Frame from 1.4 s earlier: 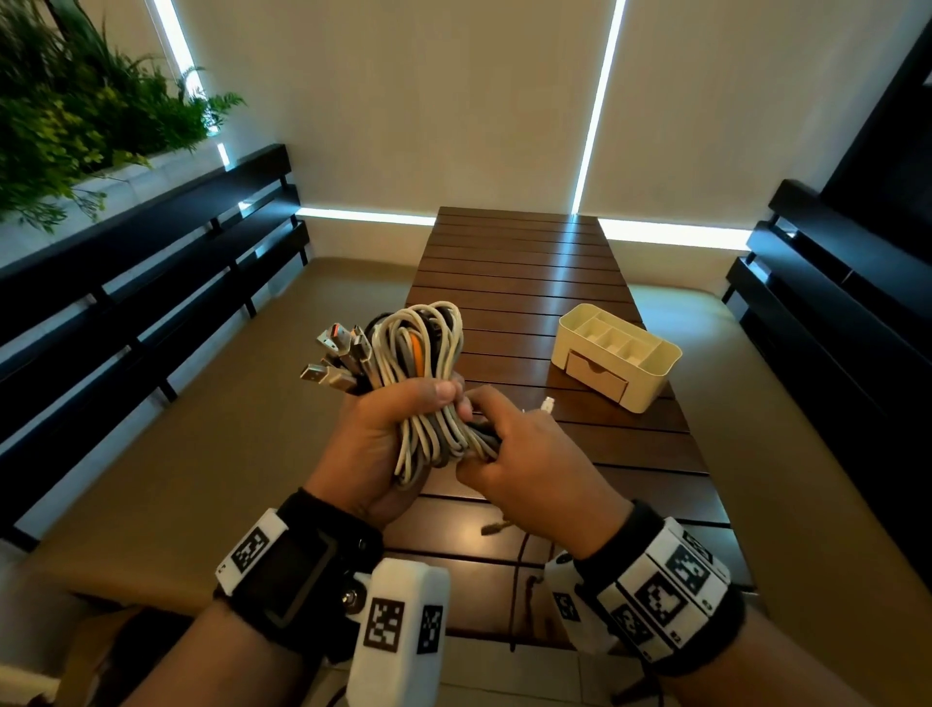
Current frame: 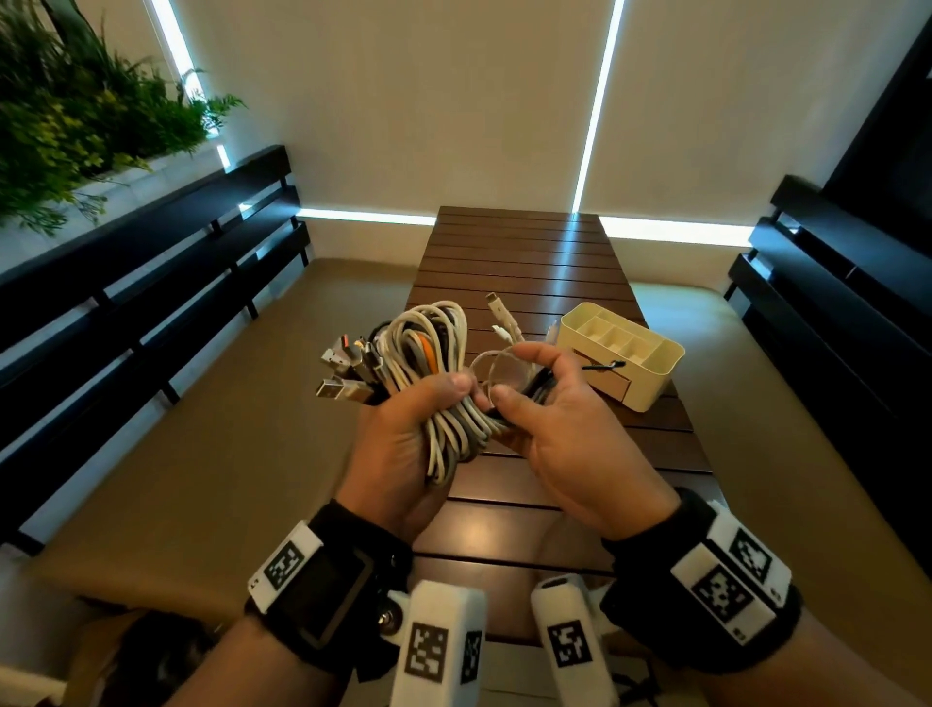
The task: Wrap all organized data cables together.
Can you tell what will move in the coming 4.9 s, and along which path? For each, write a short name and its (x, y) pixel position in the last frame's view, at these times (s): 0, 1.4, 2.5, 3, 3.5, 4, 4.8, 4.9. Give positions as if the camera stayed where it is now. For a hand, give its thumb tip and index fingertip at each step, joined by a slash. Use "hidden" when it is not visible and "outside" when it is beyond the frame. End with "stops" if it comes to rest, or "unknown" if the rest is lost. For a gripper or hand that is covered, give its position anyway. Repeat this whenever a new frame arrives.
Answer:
bundle of coiled data cables: (430, 382) (503, 403) (450, 392) (470, 407) stops
left hand: (470, 386)/(479, 391) (547, 420)/(551, 408) (474, 396)/(485, 372) (492, 419)/(503, 377) (503, 417)/(523, 380) (488, 412)/(512, 385) (509, 417)/(516, 391) (506, 421)/(514, 399)
right hand: (497, 388)/(509, 344) (540, 352)/(546, 286) (515, 363)/(527, 374) (524, 356)/(514, 383) (512, 372)/(495, 384) (521, 374)/(500, 391) (493, 407)/(519, 408) (489, 412)/(517, 412)

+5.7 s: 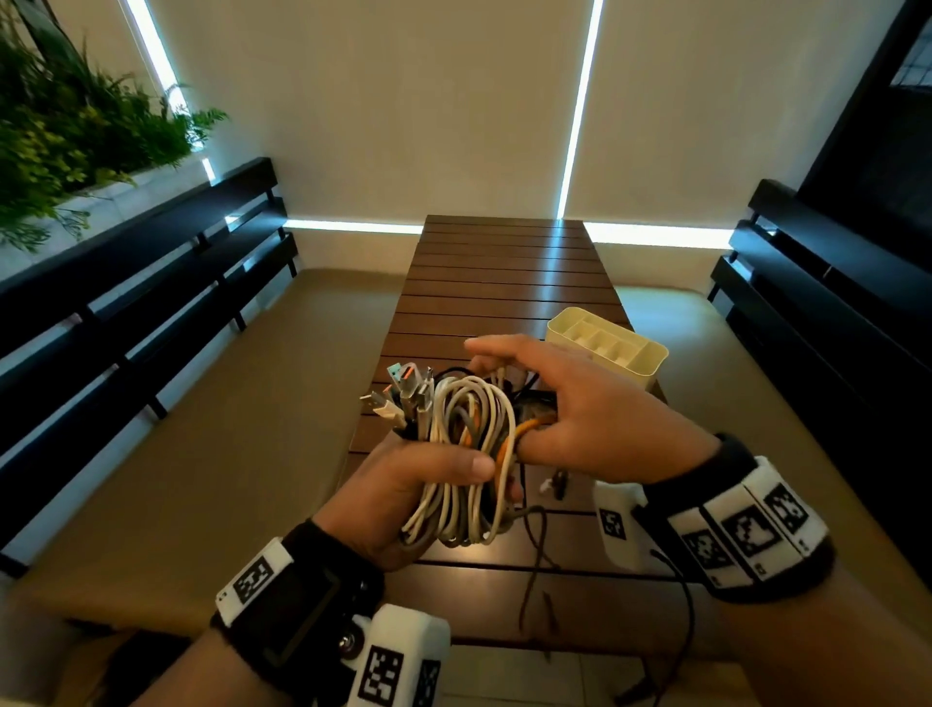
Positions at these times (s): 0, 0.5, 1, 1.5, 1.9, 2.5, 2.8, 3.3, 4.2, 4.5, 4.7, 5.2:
bundle of coiled data cables: (465, 439) (451, 422) (451, 399) (485, 407) (504, 411) (483, 398) (453, 379) (466, 388) (472, 398) (458, 393) stops
left hand: (491, 470)/(514, 446) (483, 451)/(501, 426) (479, 412)/(497, 386) (513, 424)/(514, 379) (541, 439)/(549, 396) (516, 409)/(522, 371) (486, 391)/(487, 349) (495, 391)/(508, 362) (498, 401)/(515, 376) (480, 393)/(504, 367) (480, 400)/(500, 360) (477, 392)/(475, 340)
right hand: (490, 444)/(459, 341) (504, 400)/(492, 365) (529, 407)/(502, 322) (530, 332)/(498, 332) (560, 312)/(519, 313) (544, 319)/(517, 316) (551, 357)/(521, 347) (537, 351)/(519, 335) (511, 356)/(536, 367) (519, 369)/(503, 364) (506, 390)/(496, 358) (505, 367)/(494, 333)

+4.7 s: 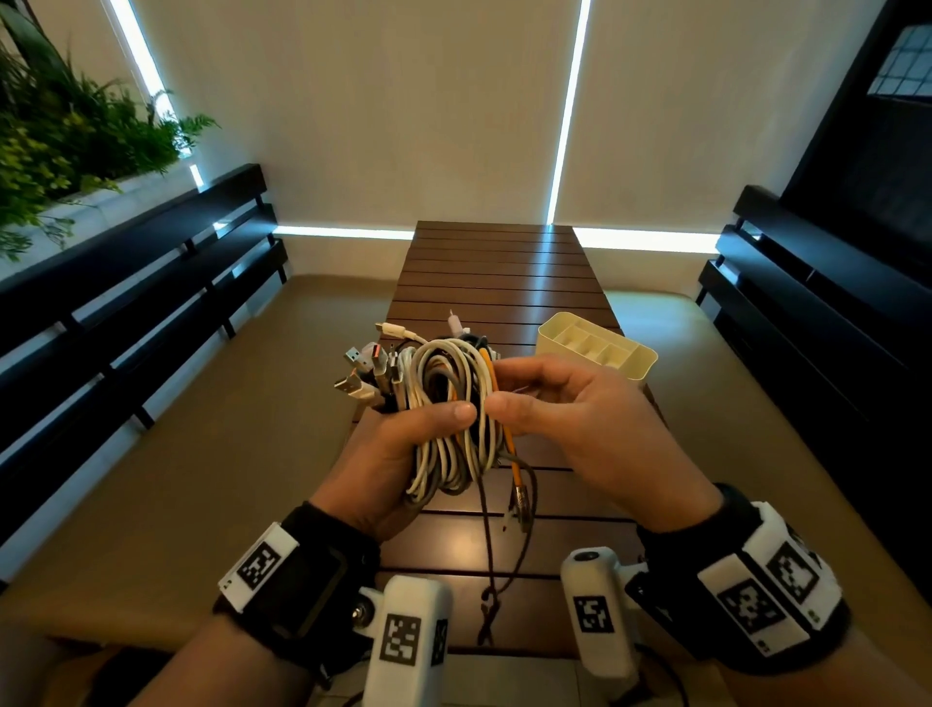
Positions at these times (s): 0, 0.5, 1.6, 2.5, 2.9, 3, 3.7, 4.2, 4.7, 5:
bundle of coiled data cables: (449, 401) (442, 399) (436, 396) (403, 366) (415, 396) (420, 395) (432, 395) (427, 396) (441, 391) (437, 394)
left hand: (470, 408)/(490, 368) (466, 400)/(465, 348) (469, 392)/(477, 367) (421, 365)/(443, 345) (440, 402)/(461, 376) (448, 406)/(465, 374) (456, 400)/(469, 359) (442, 392)/(468, 362) (461, 396)/(484, 359) (447, 396)/(481, 374)
right hand: (496, 398)/(486, 366) (494, 376)/(483, 342) (467, 381)/(483, 357) (493, 389)/(479, 416) (503, 382)/(519, 359) (506, 382)/(525, 345) (499, 388)/(472, 333) (490, 407)/(472, 331) (503, 390)/(474, 337) (497, 399)/(513, 366)

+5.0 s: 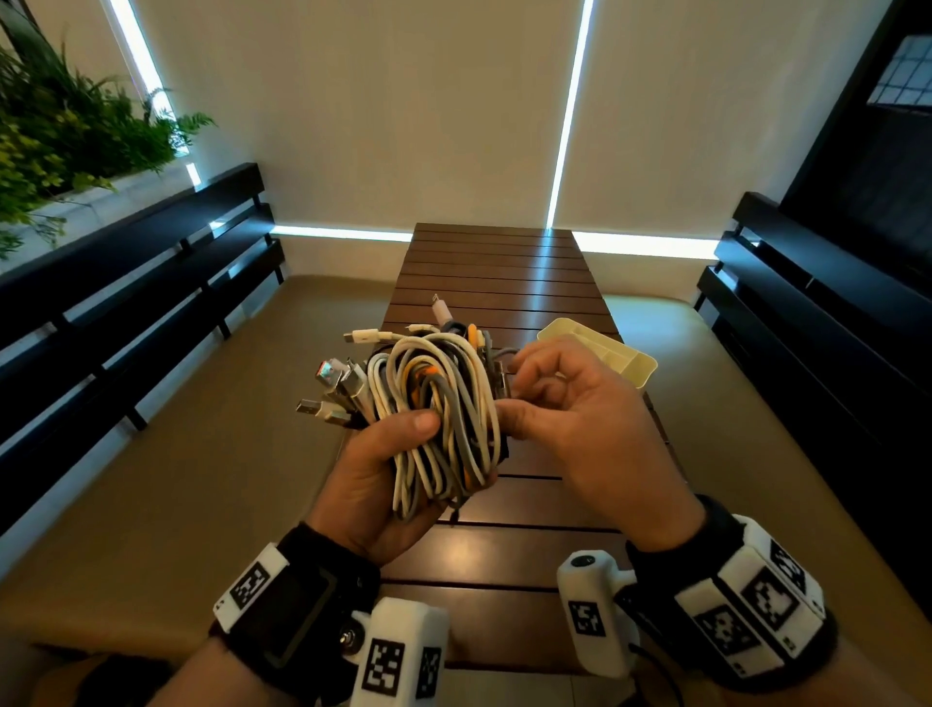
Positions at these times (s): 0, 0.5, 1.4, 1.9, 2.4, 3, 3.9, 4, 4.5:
bundle of coiled data cables: (434, 410) (432, 419) (415, 418) (390, 407) (412, 425) (436, 418) (438, 406) (445, 407) (432, 403)
left hand: (445, 413)/(480, 389) (444, 417)/(491, 390) (433, 426)/(471, 384) (398, 409)/(464, 368) (417, 435)/(474, 378) (451, 431)/(492, 391) (454, 427)/(487, 385) (457, 420)/(491, 380) (442, 414)/(475, 365)
right hand: (496, 416)/(514, 381) (493, 414)/(481, 415) (530, 403)/(543, 389) (520, 375)/(490, 399) (514, 338)/(488, 338) (504, 350)/(483, 376) (516, 368)/(513, 360) (506, 372)/(518, 350) (501, 364)/(484, 357)

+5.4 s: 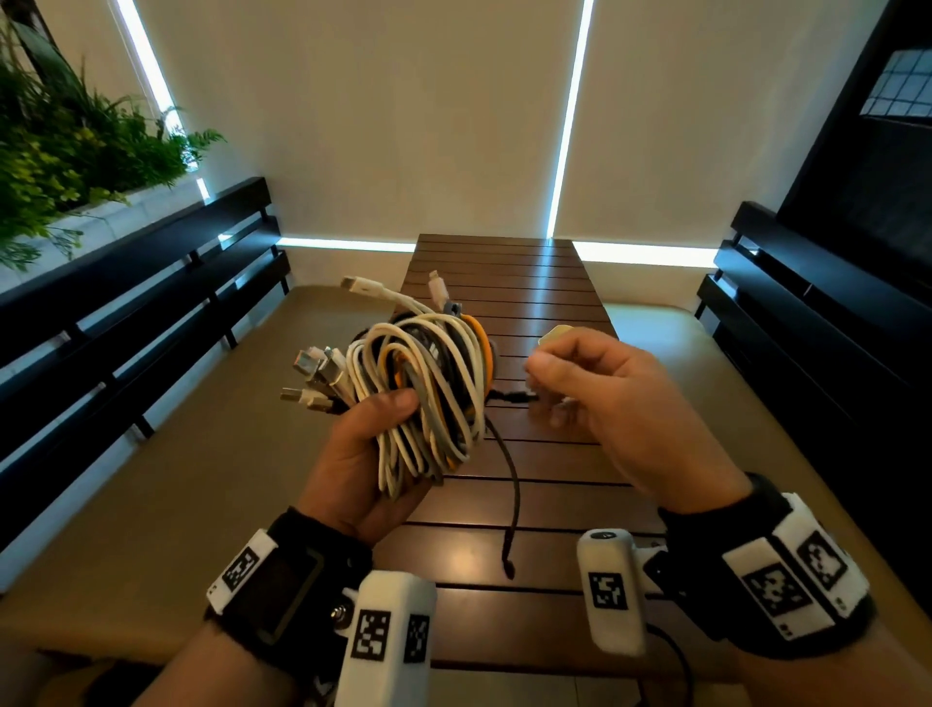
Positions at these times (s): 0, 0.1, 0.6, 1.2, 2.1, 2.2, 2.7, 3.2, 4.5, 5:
bundle of coiled data cables: (417, 391) (401, 378) (403, 388) (418, 395) (448, 419) (445, 421) (451, 418) (431, 421) (406, 437) (460, 435)
left hand: (428, 402)/(460, 358) (411, 389)/(441, 343) (405, 399)/(439, 358) (424, 400)/(452, 366) (463, 422)/(485, 399) (461, 425)/(483, 400) (460, 422)/(471, 393) (451, 419)/(468, 414) (418, 447)/(436, 427) (477, 433)/(483, 425)
right hand: (530, 362)/(526, 378) (527, 375)/(532, 396) (509, 377)/(493, 369) (498, 383)/(473, 332) (503, 435)/(482, 427) (505, 430)/(484, 433) (486, 414)/(488, 454) (456, 420)/(464, 452) (495, 402)/(480, 391) (560, 400)/(560, 401)

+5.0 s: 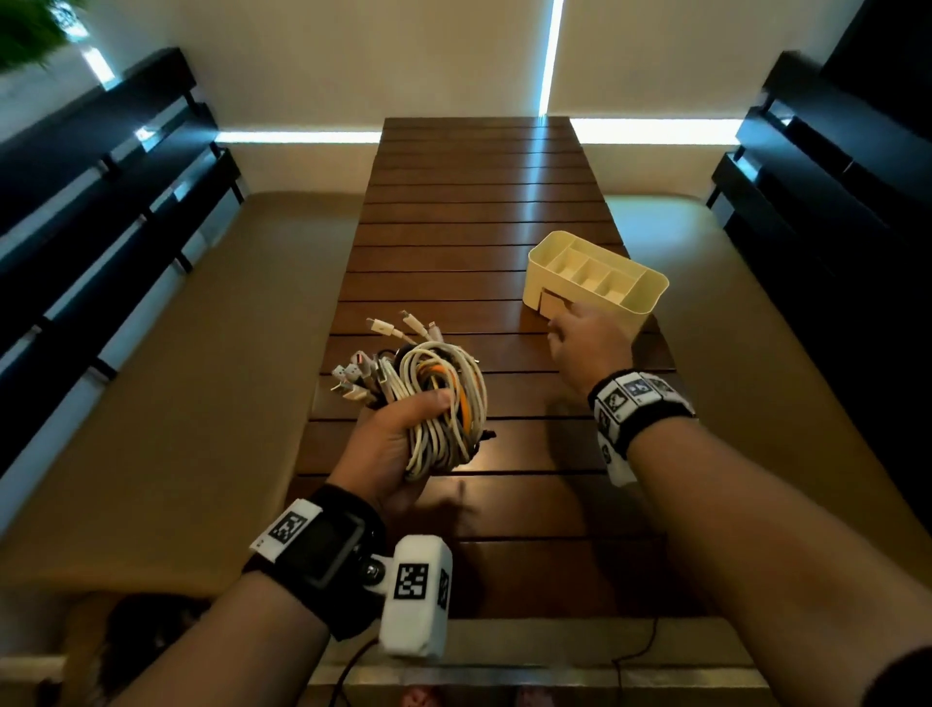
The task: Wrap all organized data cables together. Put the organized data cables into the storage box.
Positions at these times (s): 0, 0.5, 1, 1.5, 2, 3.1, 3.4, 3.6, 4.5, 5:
bundle of coiled data cables: (427, 398) (453, 383) (440, 439) (369, 502) (359, 496) (371, 479) (370, 480) (364, 485) (358, 476) (404, 481)
cream storage box with compartments: (596, 284) (592, 295) (528, 362) (495, 410) (499, 414) (479, 423) (471, 419) (474, 425) (497, 423) (497, 423)
small pink drawer: (552, 306) (575, 330) (526, 411) (493, 468) (487, 471) (486, 493) (479, 486) (485, 491) (481, 498) (493, 521)
left hand: (447, 399)/(457, 380) (472, 382)/(476, 359) (470, 444)/(471, 412) (388, 506)/(405, 471) (375, 504)/(393, 466) (388, 489)/(403, 449) (381, 486)/(403, 450) (386, 498)/(401, 447) (369, 483)/(392, 446) (428, 497)/(423, 458)
right hand: (554, 331)/(554, 331) (614, 314)/(602, 309) (566, 379)/(548, 373) (526, 461)/(516, 397) (527, 488)/(517, 455) (507, 497)/(514, 458) (498, 496)/(514, 477) (505, 504)/(521, 483) (506, 529)/(521, 529) (525, 555)/(543, 563)

